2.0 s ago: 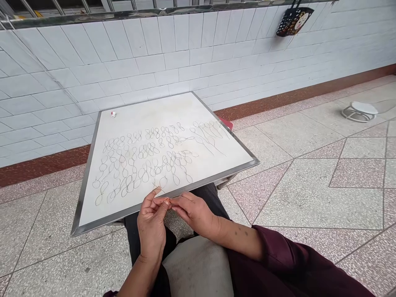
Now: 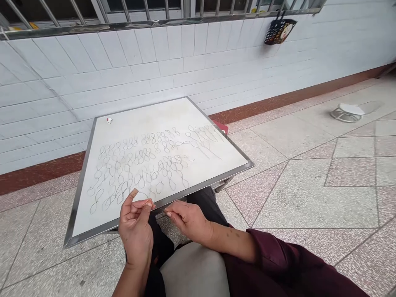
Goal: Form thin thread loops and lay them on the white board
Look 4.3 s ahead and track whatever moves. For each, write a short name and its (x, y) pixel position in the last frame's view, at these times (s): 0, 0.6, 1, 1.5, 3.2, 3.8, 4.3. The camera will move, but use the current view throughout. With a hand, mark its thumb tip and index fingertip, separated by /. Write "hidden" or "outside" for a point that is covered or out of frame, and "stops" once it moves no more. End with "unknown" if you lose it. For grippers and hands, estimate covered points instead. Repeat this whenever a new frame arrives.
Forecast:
thin dark thread loop: (156, 207) (153, 209) (150, 209) (158, 206) (222, 151) (222, 149) (219, 149)
right hand: (169, 214)/(165, 216) (170, 217)/(165, 218) (174, 219)/(165, 218) (175, 212)/(173, 214) (229, 158)/(229, 161) (229, 158)/(229, 160) (222, 161)/(221, 160)

